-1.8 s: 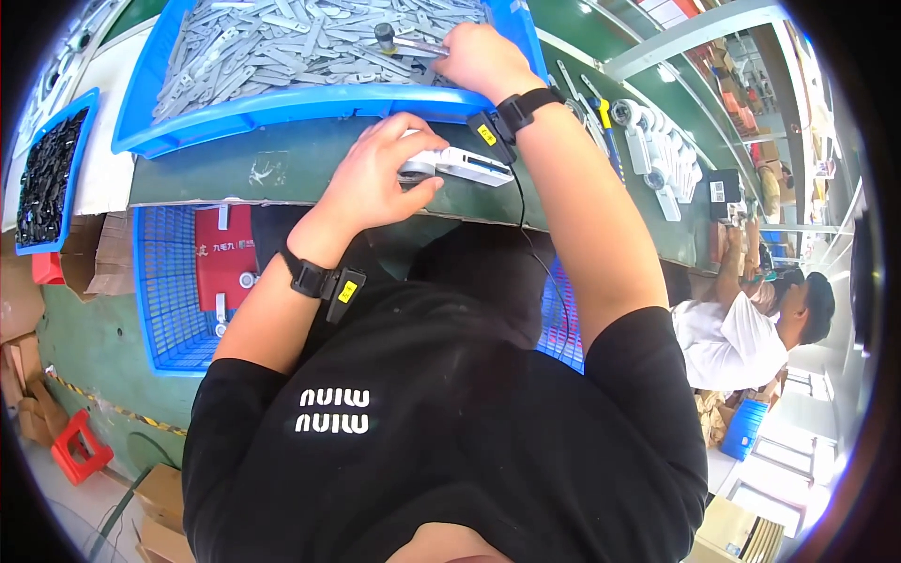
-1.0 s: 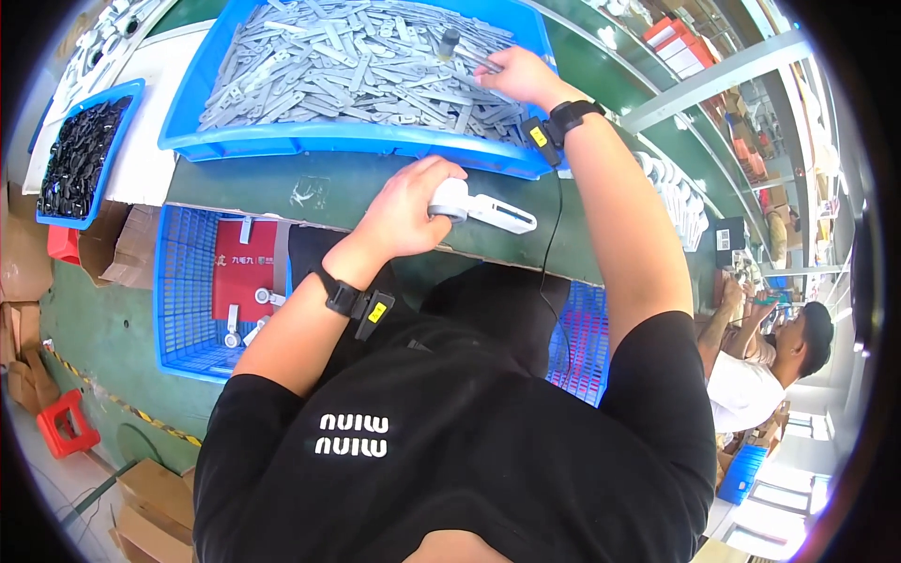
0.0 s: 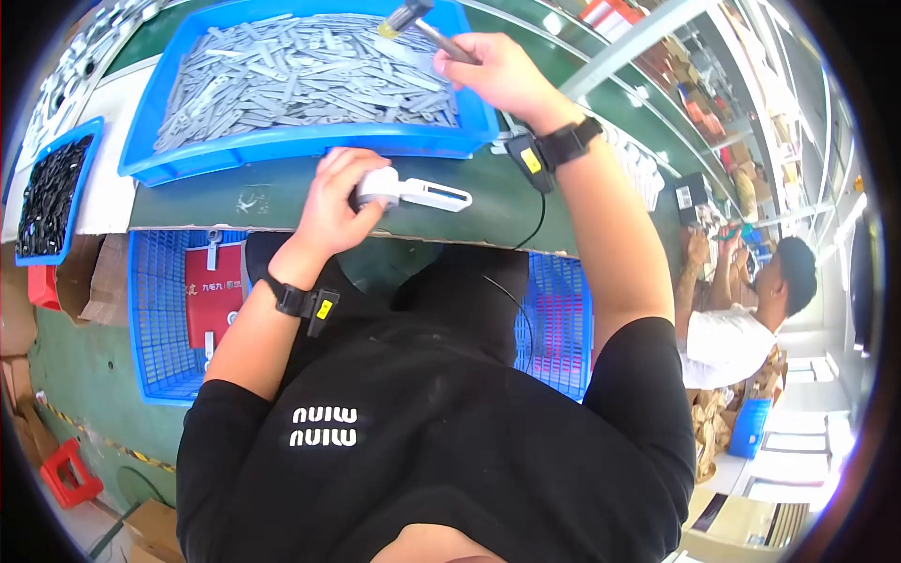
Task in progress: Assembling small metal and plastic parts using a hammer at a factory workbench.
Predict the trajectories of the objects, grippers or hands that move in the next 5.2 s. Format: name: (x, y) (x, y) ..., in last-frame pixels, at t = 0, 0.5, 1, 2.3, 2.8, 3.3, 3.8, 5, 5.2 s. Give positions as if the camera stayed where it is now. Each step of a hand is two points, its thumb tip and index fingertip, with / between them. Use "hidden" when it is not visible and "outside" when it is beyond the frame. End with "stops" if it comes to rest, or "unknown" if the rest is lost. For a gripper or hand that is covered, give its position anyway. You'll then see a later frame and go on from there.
small mallet with yellow and black head: (441, 39) (500, 161) (516, 177) (480, 175) (474, 177) (472, 178) (528, 216) (532, 238) (529, 235)
white handheld fan housing: (408, 190) (414, 183) (439, 190) (428, 199) (432, 199) (425, 197) (414, 198) (454, 204) (465, 202)
thin gray cover strip: (407, 55) (464, 153) (451, 187) (437, 194) (439, 195) (443, 196) (452, 199) hidden hidden
left hand: (374, 199)/(382, 160) (423, 200)/(415, 151) (422, 191)/(442, 172) (426, 202)/(413, 194) (425, 201)/(425, 191) (431, 207)/(434, 196) (433, 206)/(433, 201) (447, 237)/(462, 234) (413, 220)/(432, 215)
right hand: (434, 68)/(438, 69) (471, 179)/(465, 178) (472, 193)/(459, 180) (459, 195)/(458, 192) (456, 196)/(454, 196) (456, 196)/(453, 197) (527, 237)/(527, 200) (540, 273)/(522, 216) (525, 273)/(520, 233)

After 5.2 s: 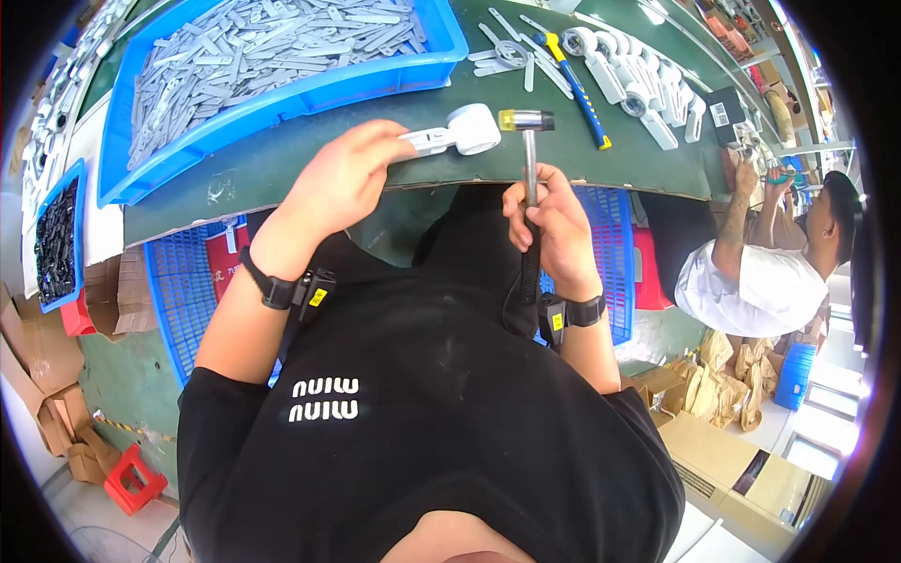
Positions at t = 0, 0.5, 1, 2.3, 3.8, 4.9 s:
small mallet with yellow and black head: (531, 165) (493, 157) (527, 152) (448, 151) (464, 139) (425, 18)
white handheld fan housing: (445, 137) (437, 139) (443, 137) (437, 136) (435, 137) (355, 142)
left hand: (388, 168)/(409, 158) (394, 149)/(400, 130) (406, 153)/(402, 138) (410, 148)/(390, 124) (411, 154)/(392, 105) (423, 156)/(425, 117)
right hand: (531, 211)/(520, 163) (498, 207)/(493, 158) (533, 205)/(530, 146) (495, 203)/(467, 149) (485, 197)/(477, 139) (424, 56)/(436, 57)

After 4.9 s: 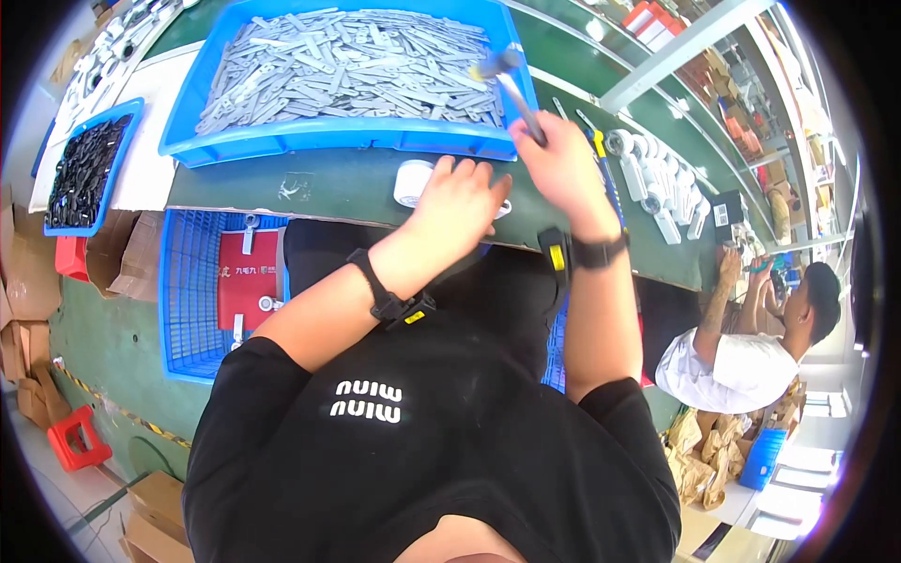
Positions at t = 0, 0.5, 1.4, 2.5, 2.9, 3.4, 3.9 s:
small mallet with yellow and black head: (518, 100) (421, 81) (561, 182) (524, 179) (525, 181) (536, 234) (528, 227)
white handheld fan housing: (429, 187) (474, 202) (461, 201) (445, 195) (454, 197) (463, 200) (464, 201)
left hand: (483, 216)/(494, 184) (466, 212)/(469, 191) (464, 206)/(473, 172) (475, 212)/(487, 201) stops
right hand: (510, 133)/(516, 135) (435, 108)/(442, 98) (520, 199)/(515, 200) (504, 203)/(501, 207) (508, 207)/(505, 201) (554, 276)/(553, 232) (550, 264)/(552, 224)

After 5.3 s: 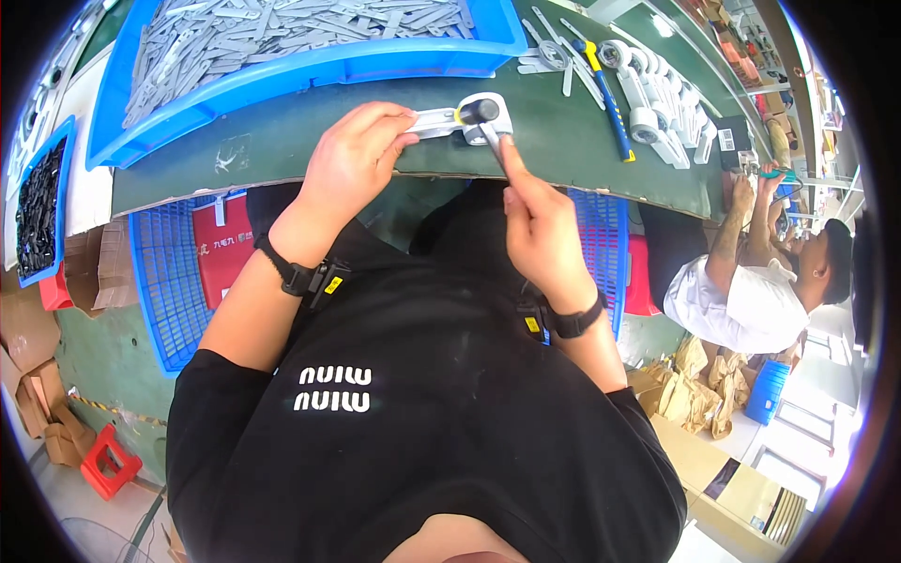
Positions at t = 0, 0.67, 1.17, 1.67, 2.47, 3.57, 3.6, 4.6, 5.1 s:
small mallet with yellow and black head: (494, 142) (564, 127) (554, 127) (494, 141) (490, 129) (451, 123) (429, 139) (504, 134) (496, 143)
thin gray cover strip: (432, 115) (434, 117) (436, 117) (435, 118) (435, 116) (411, 124) (402, 125) (425, 120) (428, 119)
left hand: (412, 137)/(411, 121) (410, 136)/(409, 123) (412, 137)/(416, 121) (414, 134)/(421, 123) (414, 133)/(421, 119) (418, 140)/(397, 96) (416, 141)/(394, 95) (416, 137)/(415, 120) (418, 137)/(414, 119)
right hand: (521, 192)/(520, 134) (524, 181)/(534, 121) (532, 188)/(545, 125) (518, 184)/(522, 129) (517, 170)/(507, 114) (476, 184)/(455, 125) (470, 184)/(445, 129) (521, 187)/(529, 130) (518, 184)/(517, 127)

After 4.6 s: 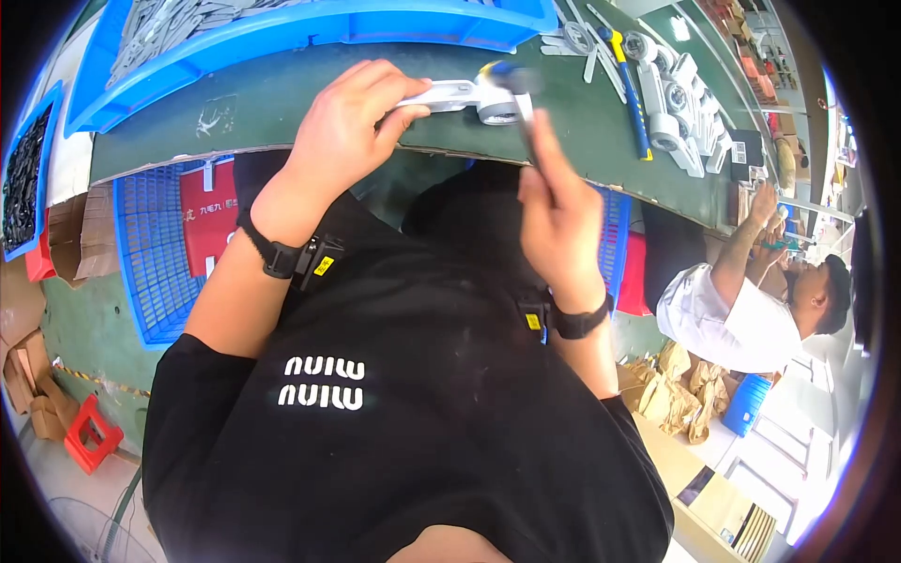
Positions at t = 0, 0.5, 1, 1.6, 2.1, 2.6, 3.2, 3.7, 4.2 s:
small mallet with yellow and black head: (525, 115) (516, 125) (557, 101) (533, 100) (576, 123) (593, 134) (656, 191) (606, 151) (523, 119)
white handheld fan housing: (466, 96) (469, 96) (473, 95) (472, 95) (472, 95) (467, 94) (490, 139) (412, 140) (206, 274)
left hand: (426, 109)/(426, 89) (427, 108)/(425, 88) (432, 100)/(439, 77) (433, 103)/(442, 82) (431, 100)/(442, 81) (432, 103)/(441, 83) (425, 151)/(437, 106) (341, 161)/(345, 124) (203, 284)/(196, 279)
right hand: (537, 175)/(554, 115) (535, 172)/(543, 110) (544, 163)/(558, 103) (529, 160)/(546, 97) (543, 172)/(572, 110) (549, 184)/(575, 124) (572, 212)/(623, 152) (533, 200)/(571, 120) (545, 150)/(541, 121)

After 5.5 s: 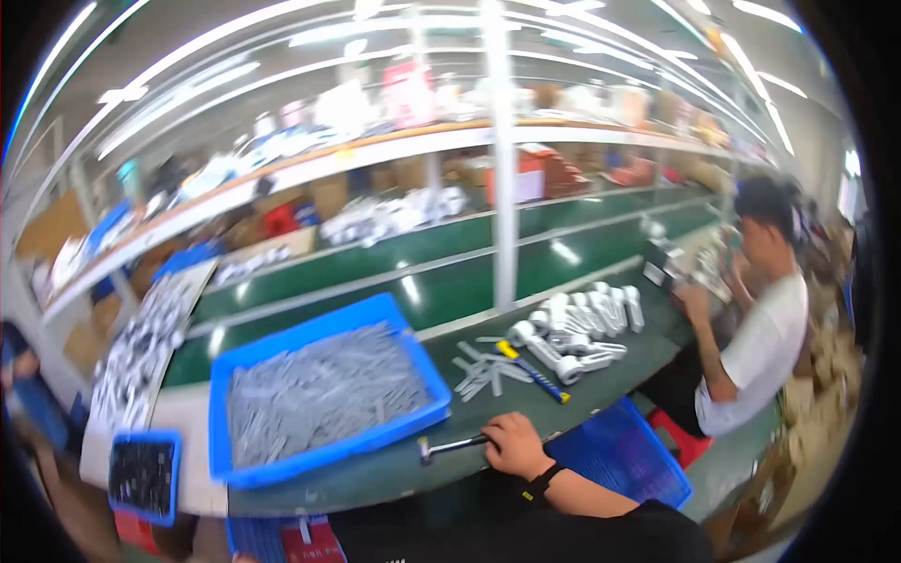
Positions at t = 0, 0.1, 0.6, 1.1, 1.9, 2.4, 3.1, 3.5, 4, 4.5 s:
small mallet with yellow and black head: (458, 445) (464, 443) (462, 445) (468, 445) (604, 354) (552, 368) (476, 388) (376, 361) (364, 374) (454, 415)
white handheld fan housing: (581, 365) (581, 365) (581, 365) (581, 365) (581, 365) (585, 369) (416, 467) (410, 461) (410, 461) (417, 462)
left hand: (260, 522)/(264, 526) (247, 493)/(250, 494) (302, 434)/(298, 421) (360, 432)/(356, 437) (348, 433)/(345, 432) (347, 433)/(345, 431) (410, 485)/(397, 454) stops
right hand: (490, 444)/(487, 431) (496, 446)/(492, 433) (495, 446)/(491, 431) (495, 447)/(492, 431) (583, 386)/(590, 383) (569, 383)/(582, 353) (446, 418)/(439, 422) (403, 375)/(401, 374) (382, 394)/(393, 386) (447, 446)/(447, 447)

